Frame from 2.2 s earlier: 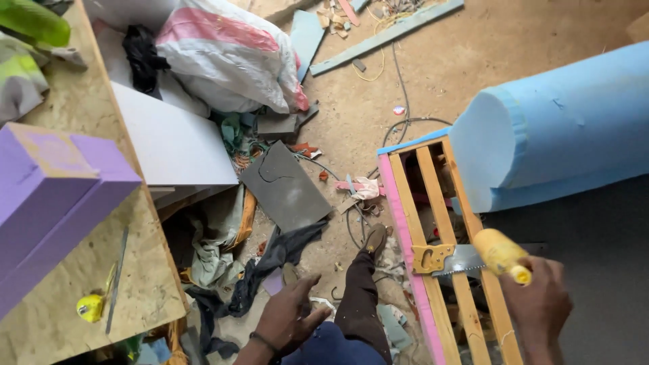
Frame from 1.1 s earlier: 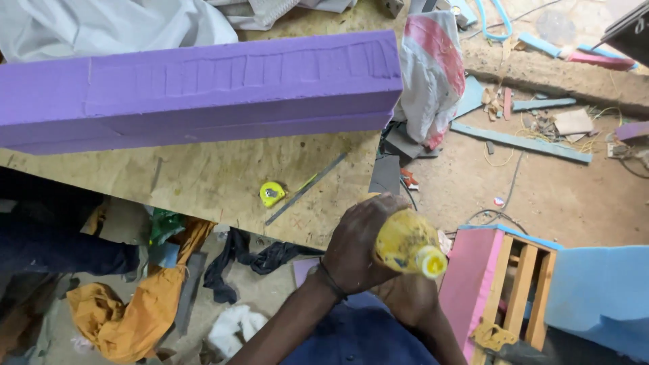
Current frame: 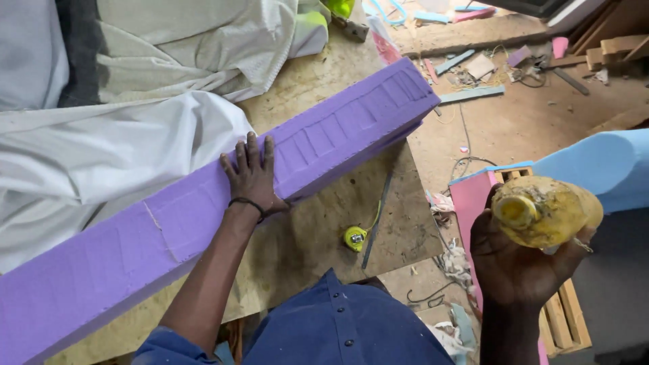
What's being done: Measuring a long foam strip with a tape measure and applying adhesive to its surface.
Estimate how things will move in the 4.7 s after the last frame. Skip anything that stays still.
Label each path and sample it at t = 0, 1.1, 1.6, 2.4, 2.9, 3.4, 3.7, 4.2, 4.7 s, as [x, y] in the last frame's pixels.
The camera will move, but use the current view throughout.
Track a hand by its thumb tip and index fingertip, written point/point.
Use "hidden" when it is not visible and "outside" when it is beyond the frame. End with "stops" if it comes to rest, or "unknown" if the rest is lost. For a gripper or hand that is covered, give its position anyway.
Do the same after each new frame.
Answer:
yellow plastic glue bottle: [546, 212] [512, 55] [473, 15] outside [359, 37] [429, 5] [390, 22] [296, 57] [332, 55]
left hand: [297, 213]/[269, 138] [315, 177]/[273, 145] [316, 175]/[274, 142] [314, 173]/[275, 138] [314, 175]/[272, 142] [312, 173]/[272, 141] [311, 172]/[271, 141] [279, 175]/[231, 151] [155, 240]/[90, 251]
right hand: [588, 233]/[534, 186] [465, 75]/[515, 49] [440, 47]/[479, 17] [433, 33]/outside [339, 77]/[354, 38] [408, 42]/[429, 1] [375, 52]/[384, 23] [289, 94]/[292, 60] [320, 89]/[334, 58]

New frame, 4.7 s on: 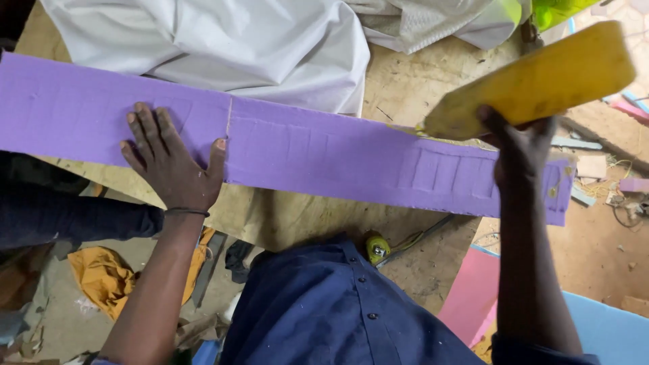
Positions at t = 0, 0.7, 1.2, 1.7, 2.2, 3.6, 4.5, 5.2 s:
yellow plastic glue bottle: [529, 86] [410, 51] [366, 52] [288, 40] [479, 178] [310, 203] [334, 217] [477, 259]
left hand: [221, 139]/[158, 107] [212, 143]/[152, 111] [210, 141]/[149, 110] [206, 143]/[146, 113] [236, 195]/[167, 117] [237, 186]/[175, 113] [232, 191]/[177, 114] [240, 192]/[181, 115]
right hand: [483, 112]/[524, 89] [363, 98]/[407, 49] [326, 91]/[369, 48] [252, 97]/[282, 47] [432, 191]/[481, 174] [266, 207]/[294, 180] [281, 223]/[313, 207] [429, 238]/[481, 256]

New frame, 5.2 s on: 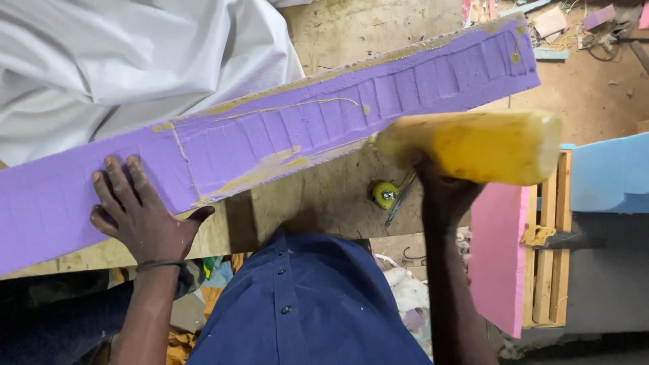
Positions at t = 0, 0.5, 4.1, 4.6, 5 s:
yellow plastic glue bottle: [472, 147] [586, 109] [645, 1] outside outside
right hand: [418, 152]/[475, 143] [520, 109]/[589, 116] [595, 10]/outside [599, 35]/outside [605, 37]/outside

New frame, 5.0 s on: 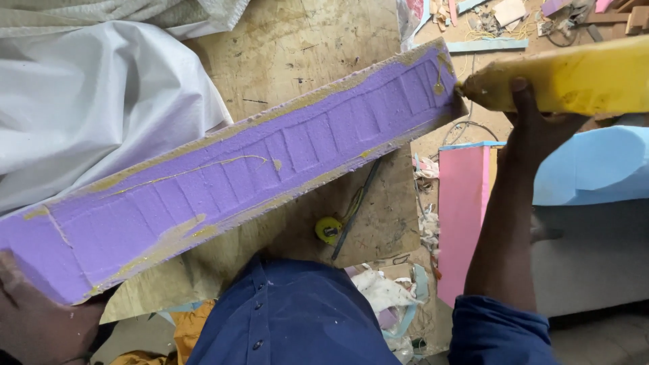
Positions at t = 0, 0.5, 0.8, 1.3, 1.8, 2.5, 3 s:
yellow plastic glue bottle: [563, 79] [551, 34] [536, 95] [374, 86] [450, 25] [225, 71] [410, 9]
right hand: [522, 83]/[598, 81] [506, 45]/[580, 35] [514, 97]/[578, 90] [327, 123]/[366, 87] [401, 60]/[453, 17] [210, 92]/[217, 16] [400, 7]/outside

